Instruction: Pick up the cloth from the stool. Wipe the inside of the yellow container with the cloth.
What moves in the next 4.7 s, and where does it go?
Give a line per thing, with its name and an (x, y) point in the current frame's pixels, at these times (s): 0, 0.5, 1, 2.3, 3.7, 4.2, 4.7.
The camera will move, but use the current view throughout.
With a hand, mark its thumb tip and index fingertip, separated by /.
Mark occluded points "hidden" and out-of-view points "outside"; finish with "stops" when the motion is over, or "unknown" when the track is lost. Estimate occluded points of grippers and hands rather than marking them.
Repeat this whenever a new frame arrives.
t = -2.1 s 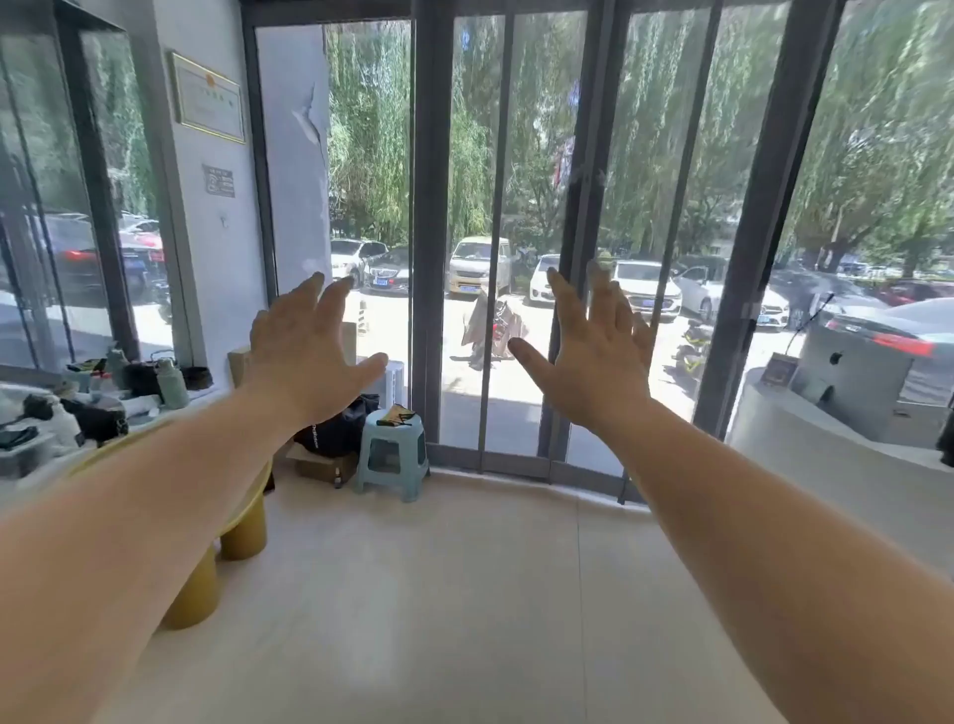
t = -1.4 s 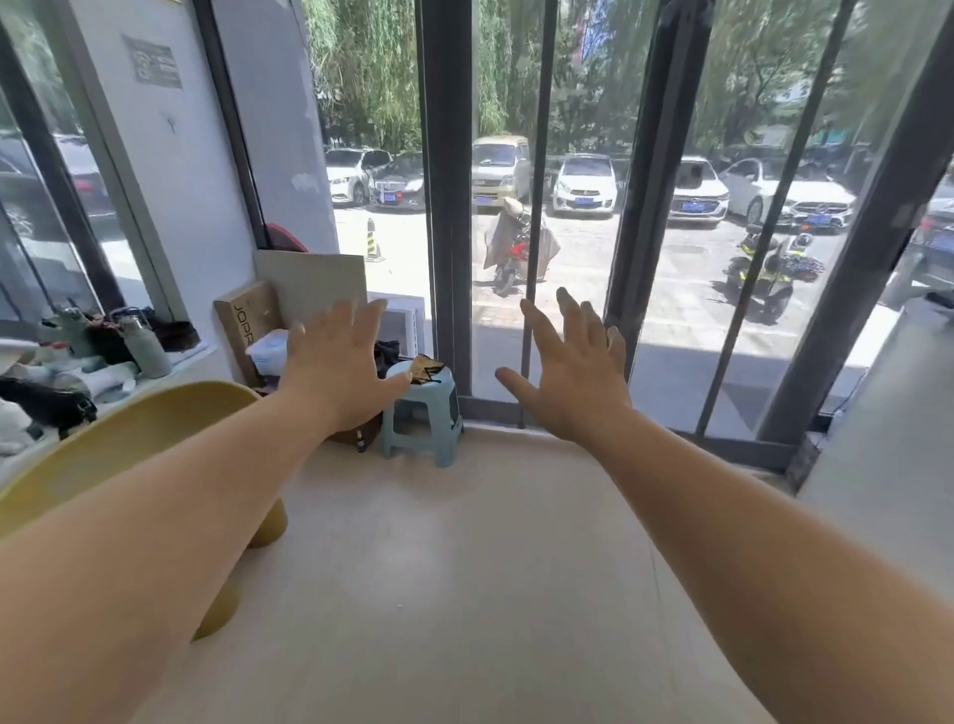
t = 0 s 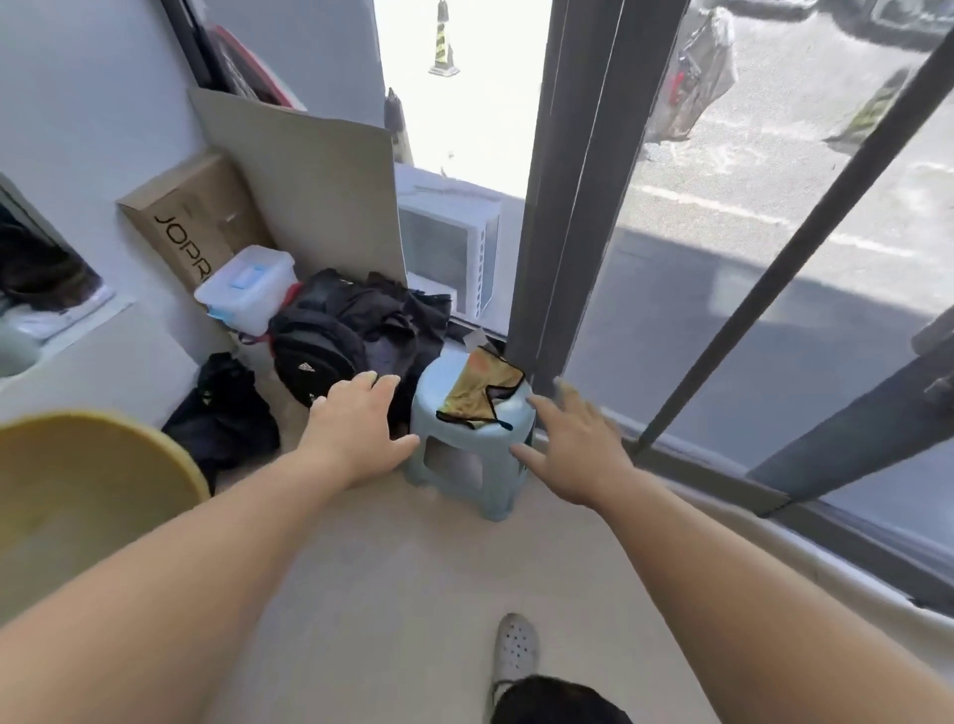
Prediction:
green and orange cloth with black trim: (480, 390) (480, 390) (477, 387) (387, 340) outside (56, 714) (46, 689)
left hand: (420, 432)/(392, 370) (450, 354)/(432, 335) (455, 382)/(445, 373) (326, 346)/(335, 346) outside outside outside
right hand: (512, 441)/(529, 392) (494, 358)/(504, 339) (475, 375)/(477, 368) (396, 312)/(406, 316) outside outside/(27, 711) outside

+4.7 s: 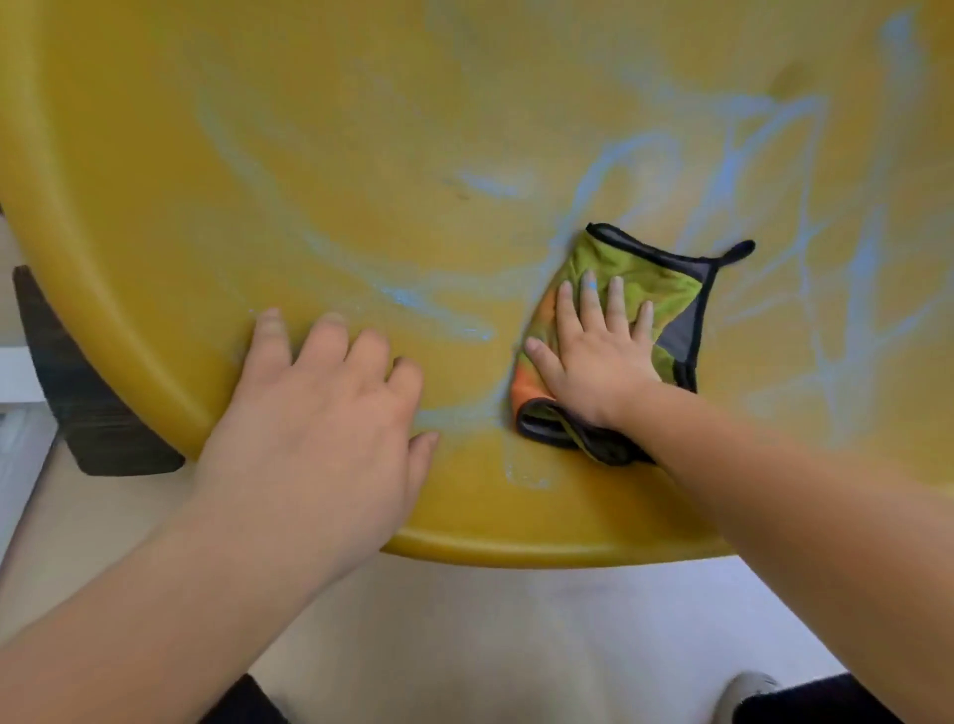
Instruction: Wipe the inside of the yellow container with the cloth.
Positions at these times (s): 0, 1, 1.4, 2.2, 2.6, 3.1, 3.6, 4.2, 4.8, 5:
green and orange cloth with black trim: (614, 340) (666, 279) (567, 420) (574, 340) (533, 325) (618, 216) (667, 194) (631, 223) (557, 257) (517, 227)
left hand: (425, 434)/(367, 406) (409, 440)/(370, 401) (411, 448)/(359, 428) (414, 459)/(361, 440) (417, 464)/(375, 451) (414, 463)/(375, 452) (408, 466)/(373, 456) (320, 341)/(245, 236) (340, 374)/(224, 197) (341, 377)/(233, 206)
right hand: (527, 338)/(565, 285) (585, 294)/(638, 230) (522, 472)/(508, 384) (536, 334)/(537, 274) (479, 346)/(473, 287) (548, 232)/(573, 184) (602, 208)/(642, 170) (566, 238)/(609, 194) (498, 266)/(543, 212) (447, 240)/(483, 193)

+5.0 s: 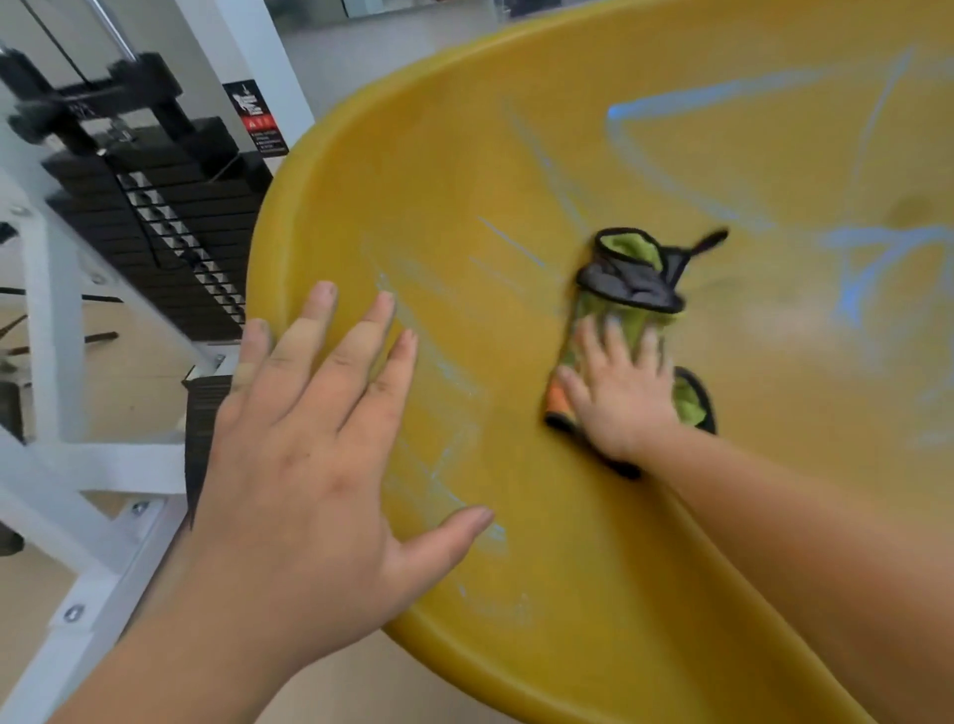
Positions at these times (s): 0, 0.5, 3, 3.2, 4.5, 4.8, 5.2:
green and orange cloth with black trim: (626, 351) (582, 408) (600, 364) (449, 470) (584, 470) (576, 403) (660, 424)
left hand: (484, 508)/(403, 349) (463, 450)/(302, 278) (415, 511)/(303, 310) (392, 512)/(285, 290) (420, 440)/(292, 286) (432, 453)/(300, 292) (421, 440)/(301, 298)
right hand: (558, 363)/(589, 319) (510, 425)/(551, 334) (536, 325)/(551, 296) (402, 488)/(371, 414) (529, 462)/(507, 413) (510, 373)/(520, 337) (601, 399)/(596, 366)

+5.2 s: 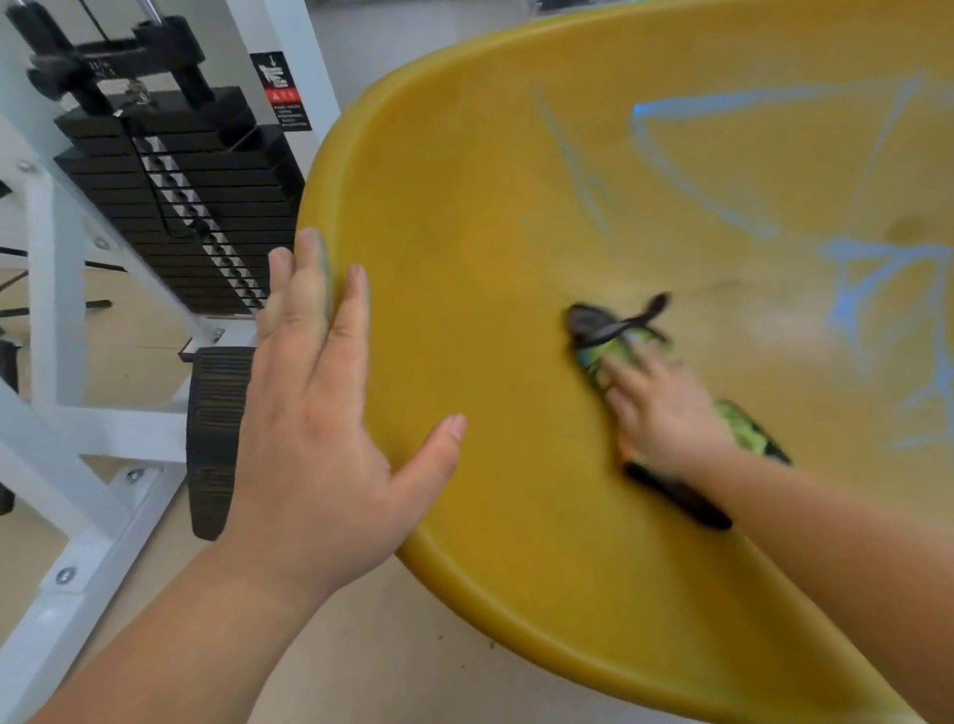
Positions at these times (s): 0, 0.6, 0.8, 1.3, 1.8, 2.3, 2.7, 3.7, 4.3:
green and orange cloth with black trim: (663, 413) (680, 423) (661, 410) outside (667, 528) outside outside (924, 425) outside
left hand: (460, 402)/(352, 262) (457, 422)/(403, 321) (518, 465)/(475, 358) (852, 663)/(769, 469) (669, 576)/(566, 444) (797, 547)/(730, 403) (784, 545)/(712, 417) (752, 535)/(688, 417) (762, 543)/(704, 425)
right hand: (610, 386)/(604, 356) (622, 403)/(617, 370) (597, 379)/(606, 340) outside/(948, 460) (602, 538)/(577, 477) outside outside (830, 409)/(850, 364) outside

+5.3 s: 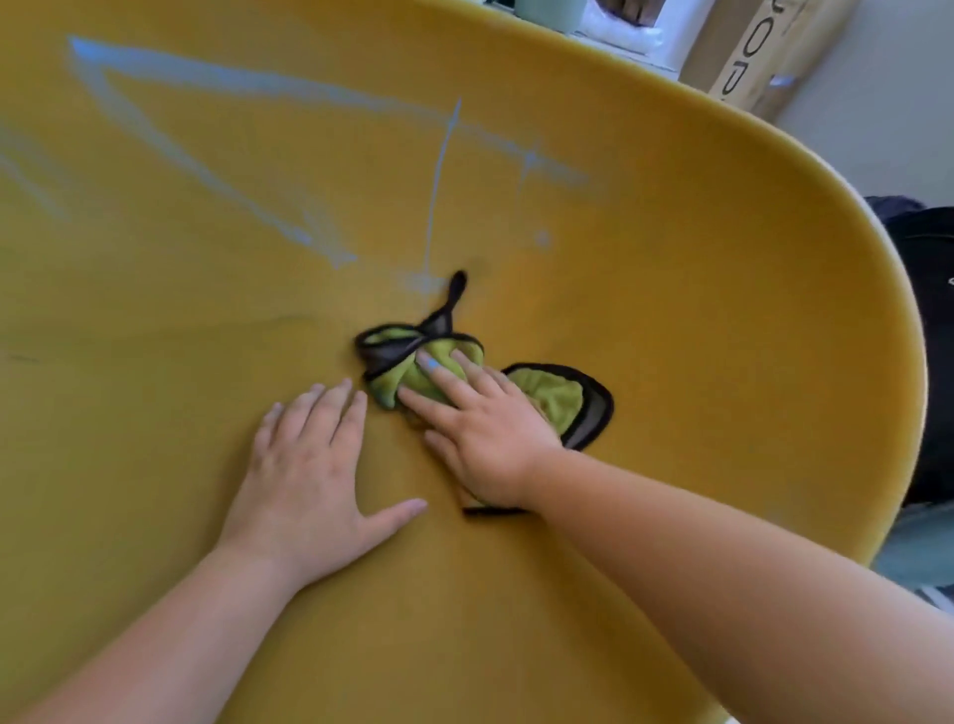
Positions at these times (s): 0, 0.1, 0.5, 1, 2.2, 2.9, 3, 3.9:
green and orange cloth with black trim: (477, 411) (548, 386) (540, 291) (639, 193) (707, 276) (621, 298) (561, 310) (424, 437)
left hand: (423, 499)/(352, 411) (423, 494)/(350, 411) (420, 480)/(340, 406) (412, 463)/(311, 384) (395, 438)/(310, 380) (230, 491)/(174, 425) (233, 489)/(179, 423) (236, 486)/(175, 438)
right hand: (428, 433)/(404, 388) (504, 404)/(475, 371) (481, 308)/(478, 257) (566, 213)/(568, 160) (629, 300)/(620, 261) (541, 307)/(558, 250) (478, 314)/(508, 264) (362, 447)/(327, 413)

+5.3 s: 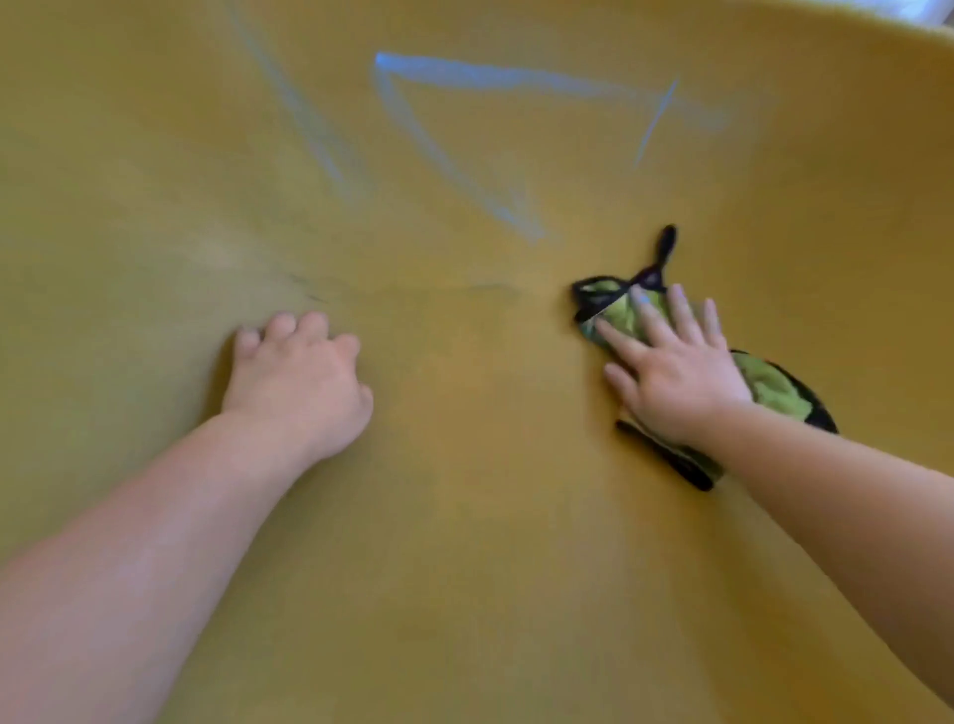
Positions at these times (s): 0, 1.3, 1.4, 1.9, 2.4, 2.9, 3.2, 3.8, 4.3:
green and orange cloth with black trim: (689, 373) (418, 393) (503, 374) (405, 390) (725, 216) (515, 275) (690, 116) (580, 343) (573, 122)
left hand: (364, 378)/(342, 352) (245, 432)/(203, 374) (247, 430)/(205, 373) (282, 358)/(257, 303) (431, 349)/(402, 265) (437, 374)/(397, 290) (437, 374)/(396, 293) (446, 368)/(402, 285) (444, 375)/(403, 296)
right hand: (611, 360)/(607, 314) (343, 380)/(333, 348) (449, 354)/(440, 327) (339, 403)/(314, 365) (659, 195)/(699, 144) (468, 284)/(441, 248) (620, 103)/(650, 43) (527, 344)/(515, 283) (520, 112)/(532, 42)

